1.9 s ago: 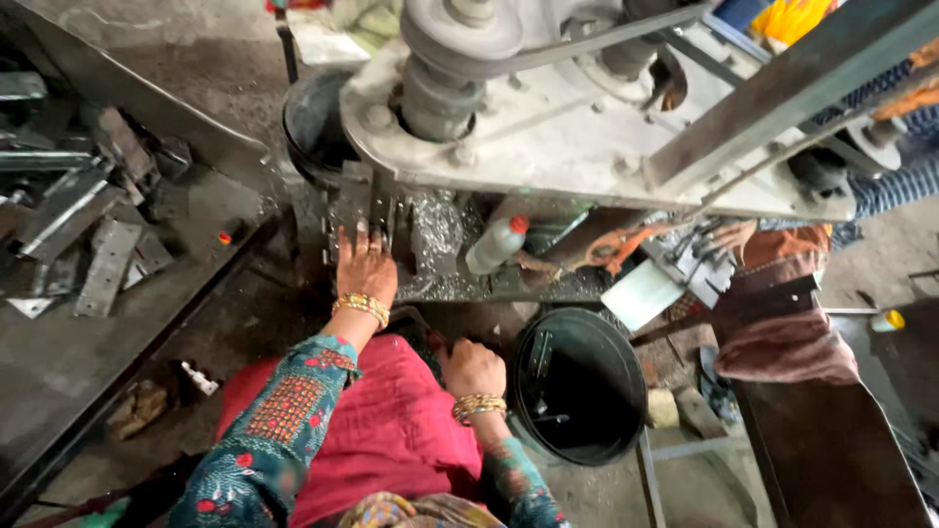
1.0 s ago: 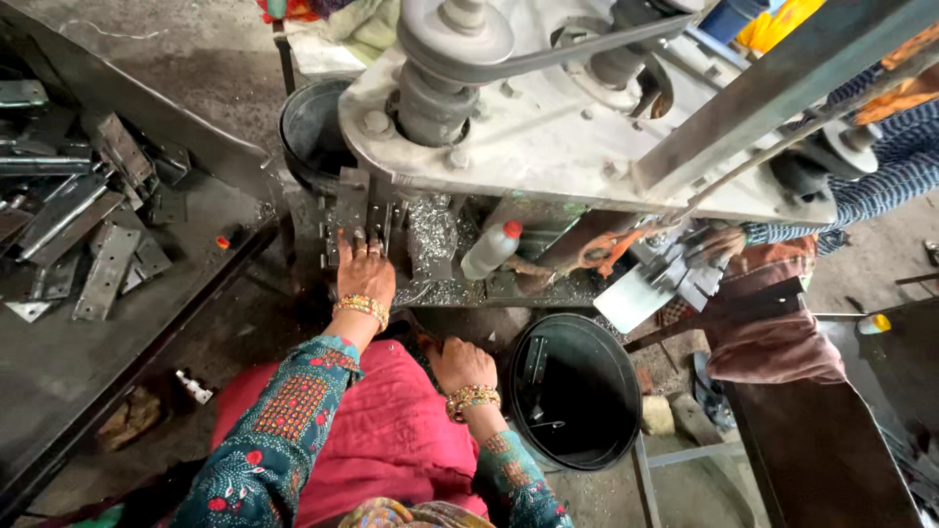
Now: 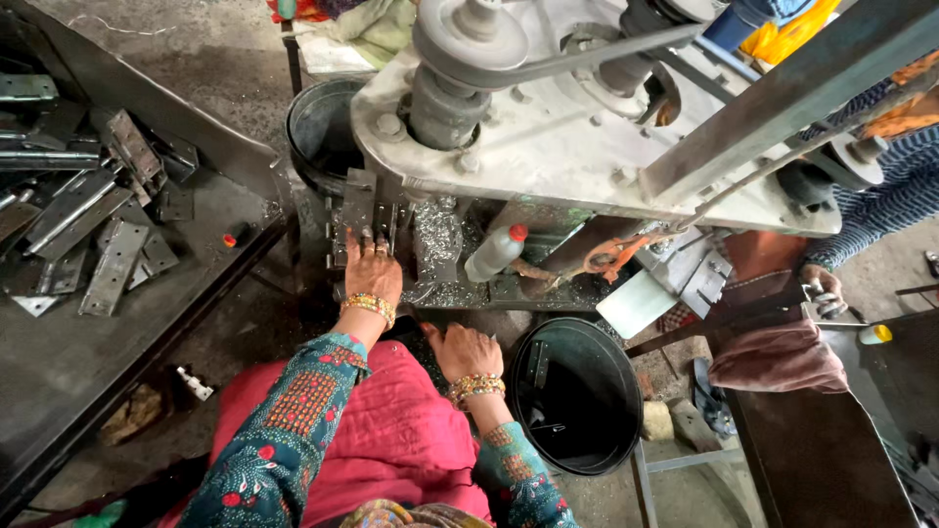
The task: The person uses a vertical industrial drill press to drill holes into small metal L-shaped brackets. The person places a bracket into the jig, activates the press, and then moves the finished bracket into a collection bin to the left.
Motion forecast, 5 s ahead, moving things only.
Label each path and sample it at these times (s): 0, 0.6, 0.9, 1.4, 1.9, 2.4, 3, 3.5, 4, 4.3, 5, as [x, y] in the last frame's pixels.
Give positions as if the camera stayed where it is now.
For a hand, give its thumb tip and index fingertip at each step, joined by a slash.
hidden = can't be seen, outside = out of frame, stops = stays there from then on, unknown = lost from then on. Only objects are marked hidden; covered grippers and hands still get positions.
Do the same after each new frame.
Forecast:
steel hinge with holes: [384, 223] [384, 221] [384, 223] [382, 220] [385, 225] [385, 219] [377, 206] [387, 209] stops
steel hinge with holes: [114, 268] [114, 268] [114, 268] [114, 268] [114, 268] [114, 268] [114, 268] [114, 268] [114, 268] [114, 268] [107, 249]
bent metal drill press lever: [412, 317] [412, 314] [413, 315] [415, 317] [419, 318] [417, 308] [410, 304] [410, 318] [417, 324] [413, 307] [395, 301]
left hand: [390, 264]/[382, 253] [390, 263]/[382, 253] [391, 264]/[382, 257] [396, 268]/[382, 260] [396, 268]/[384, 255] [393, 262]/[384, 253] [383, 235]/[378, 223] [389, 231]/[382, 222] [384, 245]/[387, 219] [218, 292]/[189, 281] [145, 295]/[104, 282]
right hand: [426, 326]/[452, 344] [426, 325]/[452, 346] [425, 324]/[452, 349] [429, 324]/[454, 352] [437, 331]/[458, 359] [436, 315]/[454, 342] [431, 316]/[454, 342] [437, 334]/[457, 362] [442, 359]/[456, 366] [437, 312]/[461, 319] [437, 300]/[453, 308]

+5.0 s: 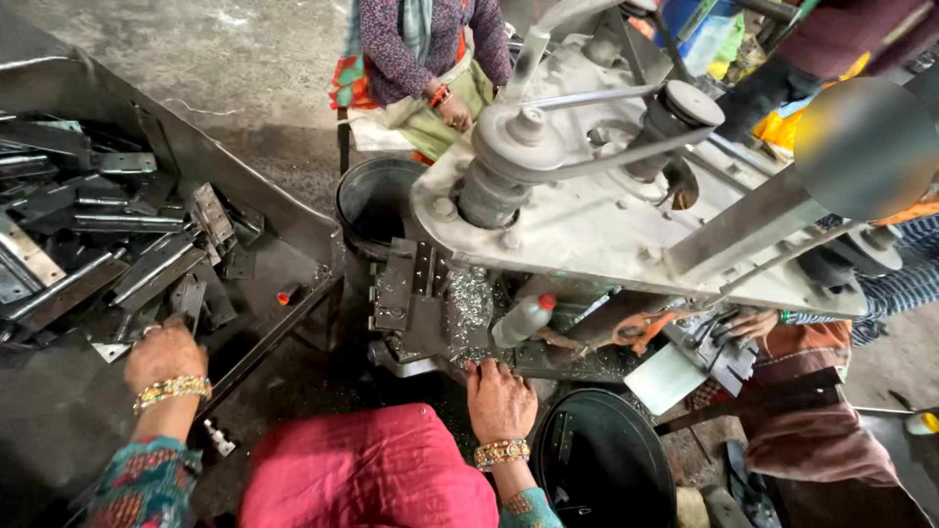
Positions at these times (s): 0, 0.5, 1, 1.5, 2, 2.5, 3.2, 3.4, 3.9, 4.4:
steel hinge with holes: [186, 304] [189, 315] [190, 322] [426, 315] [425, 309] [430, 302] stops
bent metal drill press lever: [433, 364] [433, 367] [435, 368] [443, 366] [448, 367] [445, 396] [445, 387] [445, 374] [442, 384] [446, 383]
left hand: [206, 347]/[173, 333] [185, 345]/[183, 343] [166, 343]/[155, 333] [409, 321]/[409, 301] [421, 352]/[419, 340] [421, 335]/[420, 315] [422, 330]/[419, 320] stops
right hand: [471, 365]/[486, 373] [472, 366]/[487, 376] [475, 367]/[491, 375] [470, 365]/[486, 375] [460, 385]/[483, 393] [475, 439]/[482, 447] [460, 412]/[483, 428] [459, 383]/[483, 409] [460, 398]/[481, 424] [464, 399]/[484, 425]

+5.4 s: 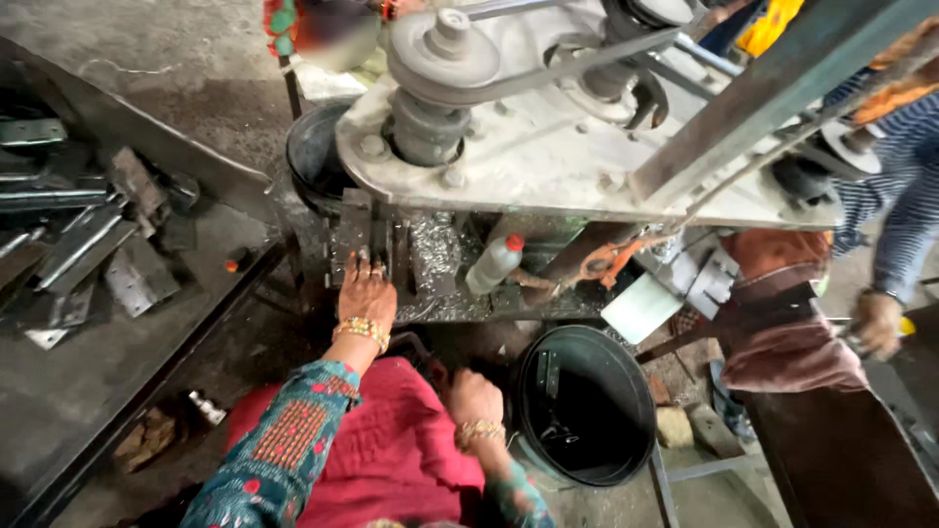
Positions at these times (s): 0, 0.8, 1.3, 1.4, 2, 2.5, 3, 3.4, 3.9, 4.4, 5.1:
steel hinge with holes: [380, 243] [376, 232] [375, 228] [377, 239] [371, 219] [362, 223] [367, 213] [367, 213] [367, 213] [367, 213] hidden
steel hinge with holes: [139, 276] [139, 276] [139, 276] [139, 276] [139, 276] [139, 276] [120, 262] [140, 247] [136, 419] [374, 269] [372, 253]
bent metal drill press lever: [414, 343] [410, 327] [411, 332] [412, 342] [409, 336] [405, 334] [385, 305] [393, 306] [394, 312] [397, 309] [409, 337]
left hand: [384, 279]/[378, 266] [381, 274]/[378, 260] [382, 270]/[378, 254] [383, 270]/[379, 253] [378, 250]/[372, 240] [367, 265]/[373, 243] [193, 288]/[119, 269] [176, 266]/[144, 262] [118, 344]/[112, 349] [361, 283]/[363, 258] [378, 284]/[376, 269]
right hand: [439, 366]/[457, 382] [430, 348]/[452, 367] [437, 372]/[453, 382] [436, 371]/[455, 382] [430, 357]/[452, 378] [433, 359]/[452, 364] [426, 305]/[451, 307] [434, 305]/[456, 311] [434, 310]/[454, 318] [423, 320]/[446, 324] [452, 378]/[457, 370]

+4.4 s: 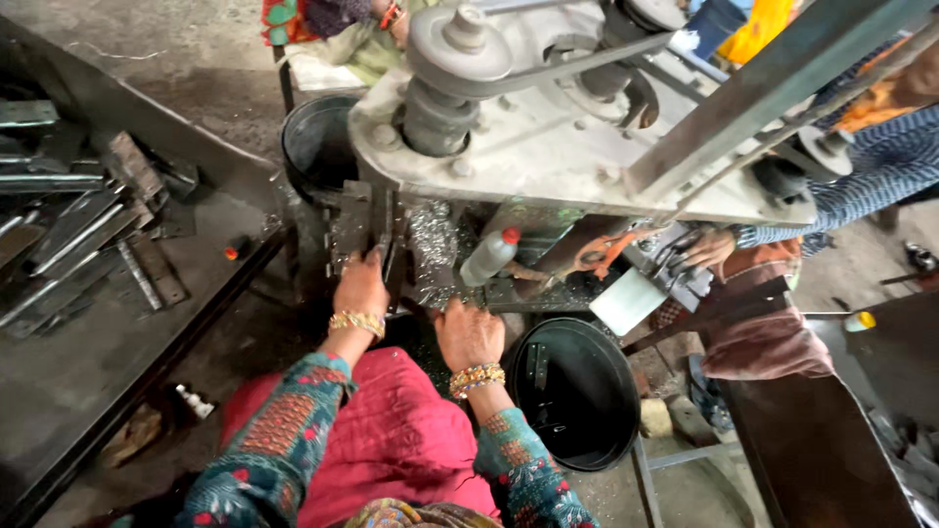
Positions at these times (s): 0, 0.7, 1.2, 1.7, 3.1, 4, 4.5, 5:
steel hinge with holes: [384, 264] [384, 249] [390, 243] [387, 249] [391, 238] [383, 213] [392, 244] [405, 255]
bent metal drill press lever: [409, 302] [417, 332] [425, 316] [422, 329] [420, 334] [417, 328] [421, 310] [418, 312]
left hand: [371, 278]/[373, 254] [388, 279]/[386, 265] [397, 268]/[389, 254] [389, 283]/[382, 273] [397, 278]/[390, 276] [390, 237]/[389, 223] [395, 282]/[390, 268] [397, 272]/[397, 252]
right hand: [435, 313]/[456, 318] [458, 372]/[463, 365] [452, 331]/[461, 331] [456, 351]/[456, 354] [437, 347]/[457, 349] [438, 368]/[457, 367] [439, 314]/[458, 317] [438, 314]/[458, 318]

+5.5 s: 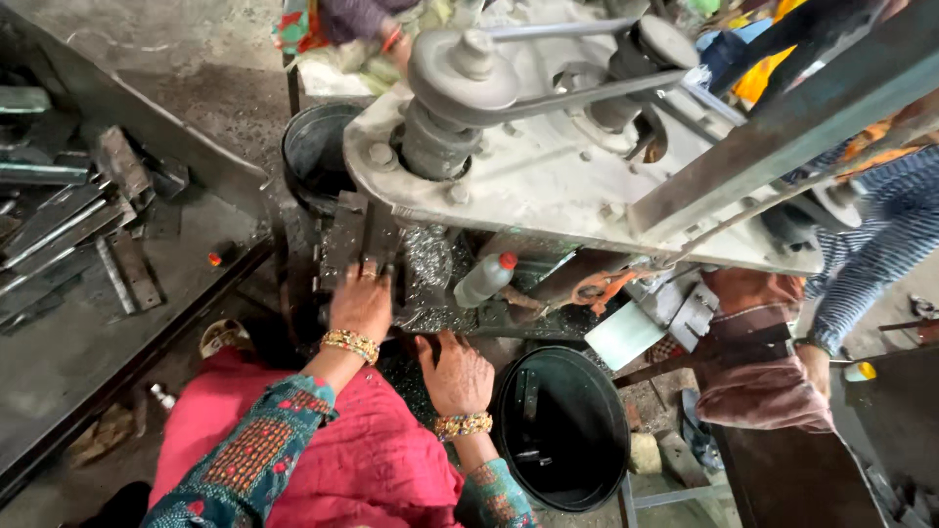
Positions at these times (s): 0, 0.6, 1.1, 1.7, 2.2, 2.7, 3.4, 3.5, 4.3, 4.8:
left hand: [382, 289]/[382, 276] [374, 293]/[378, 266] [374, 291]/[372, 274] [373, 296]/[370, 275] [372, 297]/[370, 284] [373, 285]/[379, 249] [376, 292]/[375, 280] [374, 293]/[374, 278] [371, 304]/[369, 287] [381, 299]/[370, 293]
right hand: [419, 341]/[441, 345] [413, 339]/[435, 342] [413, 345]/[437, 350] [411, 347]/[438, 369] [415, 375]/[435, 391] [431, 386]/[439, 398] [422, 378]/[443, 391] [419, 377]/[440, 391] [409, 357]/[437, 378] [409, 343]/[438, 367]

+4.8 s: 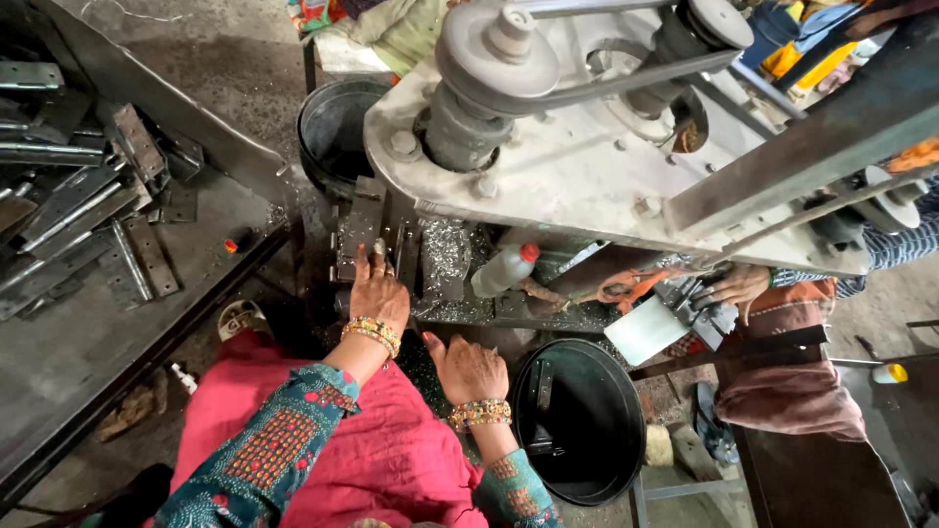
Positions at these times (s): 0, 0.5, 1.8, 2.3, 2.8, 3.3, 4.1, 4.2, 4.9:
steel hinge with holes: [393, 246] [391, 236] [389, 240] [391, 246] [390, 239] [394, 227] [387, 215] [379, 237] [391, 239]
bent metal drill press lever: [414, 326] [416, 337] [415, 334] [415, 326] [415, 340] [414, 344] [415, 331] [418, 332] [426, 316]
left hand: [397, 290]/[386, 283] [398, 279]/[388, 263] [388, 276]/[391, 258] [393, 283]/[389, 267] [392, 276]/[392, 257] [398, 267]/[395, 252] [388, 244]/[387, 227] [392, 284]/[384, 263] [415, 288]/[413, 270]
right hand: [426, 336]/[455, 361] [435, 372]/[456, 389] [436, 358]/[456, 381] [429, 334]/[456, 357] [441, 376]/[456, 396] [440, 378]/[454, 402] [439, 351]/[457, 369] [446, 327]/[464, 340] [448, 311]/[459, 318]

